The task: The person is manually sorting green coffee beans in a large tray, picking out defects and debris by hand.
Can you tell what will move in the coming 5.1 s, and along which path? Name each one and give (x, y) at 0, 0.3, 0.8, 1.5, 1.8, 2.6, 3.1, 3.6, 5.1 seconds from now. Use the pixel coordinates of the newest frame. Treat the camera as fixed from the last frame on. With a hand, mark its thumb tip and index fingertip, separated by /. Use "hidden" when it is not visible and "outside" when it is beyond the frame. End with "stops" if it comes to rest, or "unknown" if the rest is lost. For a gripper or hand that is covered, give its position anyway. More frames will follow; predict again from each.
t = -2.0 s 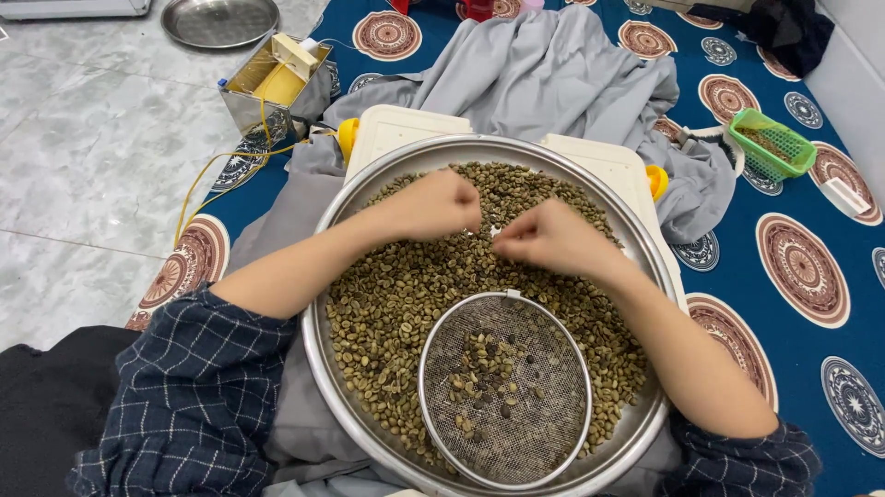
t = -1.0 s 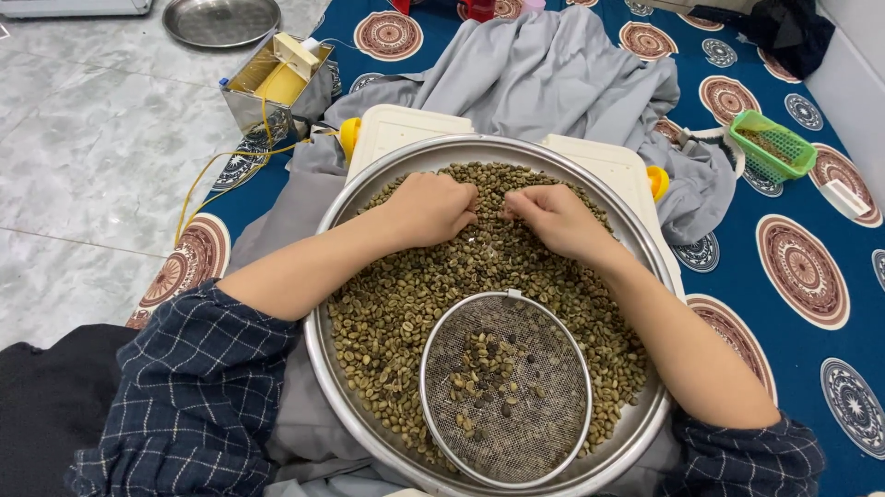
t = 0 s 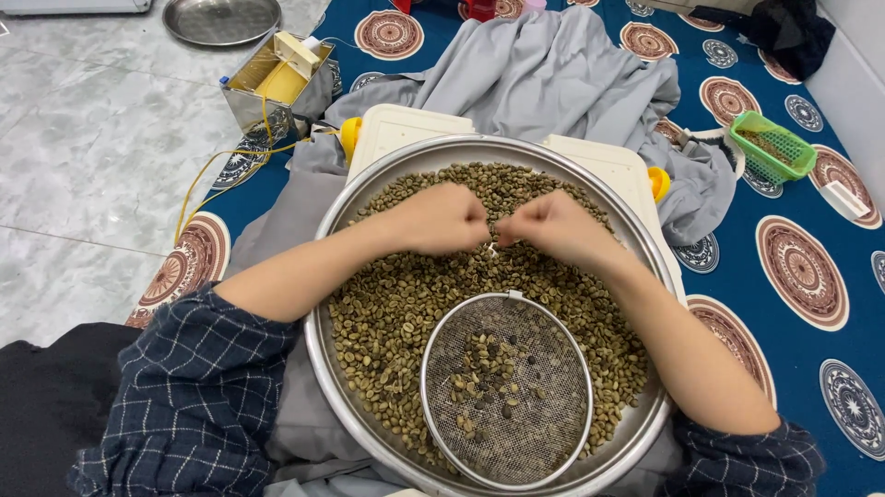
left hand: (476, 228)/(467, 248) (478, 245)/(474, 244) (471, 209)/(469, 195) (472, 221)/(473, 234) (476, 230)/(472, 226) (492, 176)/(479, 204) (478, 223)/(475, 220) (472, 221)/(466, 215) (459, 175)/(470, 200)
right hand: (511, 226)/(508, 248) (502, 260)/(496, 255) (504, 223)/(511, 222) (523, 207)/(511, 218) (502, 241)/(498, 228) (523, 202)/(512, 213) (500, 237)/(499, 218) (496, 231)/(497, 227) (529, 187)/(506, 195)

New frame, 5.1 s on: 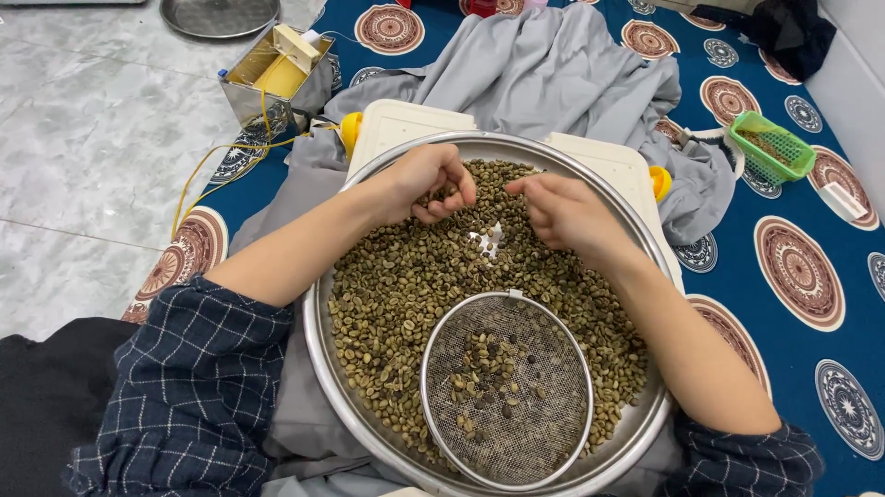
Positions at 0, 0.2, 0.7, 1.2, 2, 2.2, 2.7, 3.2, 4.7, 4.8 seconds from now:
small handful of coffee beans: (441, 193) (442, 196) (448, 211) (452, 213) hidden hidden hidden hidden hidden hidden
left hand: (461, 171)/(471, 196) (459, 171)/(486, 201) (477, 170)/(489, 220) (480, 172)/(478, 216) (486, 191)/(483, 222) (478, 189)/(471, 217) (477, 214)/(469, 222) (466, 207)/(465, 211) (470, 213)/(475, 213) (478, 212)/(479, 213)
right hand: (531, 184)/(508, 192) (532, 182)/(509, 181) (484, 227)/(458, 217) (480, 240)/(469, 225) (491, 200)/(485, 197) (525, 209)/(521, 193) (491, 254)/(496, 247) (518, 233)/(507, 240) (524, 190)/(519, 200) (546, 183)/(538, 183)

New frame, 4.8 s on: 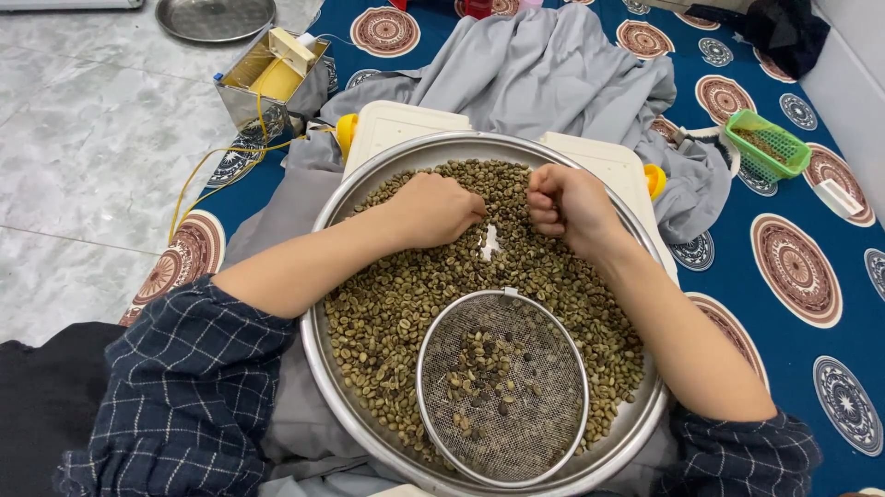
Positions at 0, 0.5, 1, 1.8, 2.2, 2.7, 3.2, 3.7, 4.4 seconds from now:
left hand: (473, 212)/(474, 213) (469, 212)/(473, 202) (476, 182)/(472, 200) (461, 184)/(457, 207) (441, 195)/(428, 205) (454, 196)/(446, 197) (449, 168)/(441, 169) (447, 172)/(445, 199) (447, 203)/(449, 200)
right hand: (540, 182)/(532, 182) (506, 195)/(496, 186) (511, 183)/(504, 192) (554, 197)/(542, 214) (519, 219)/(517, 212) (527, 210)/(539, 209) (526, 216)/(535, 212) (528, 215)/(526, 202) (522, 218)/(525, 207)

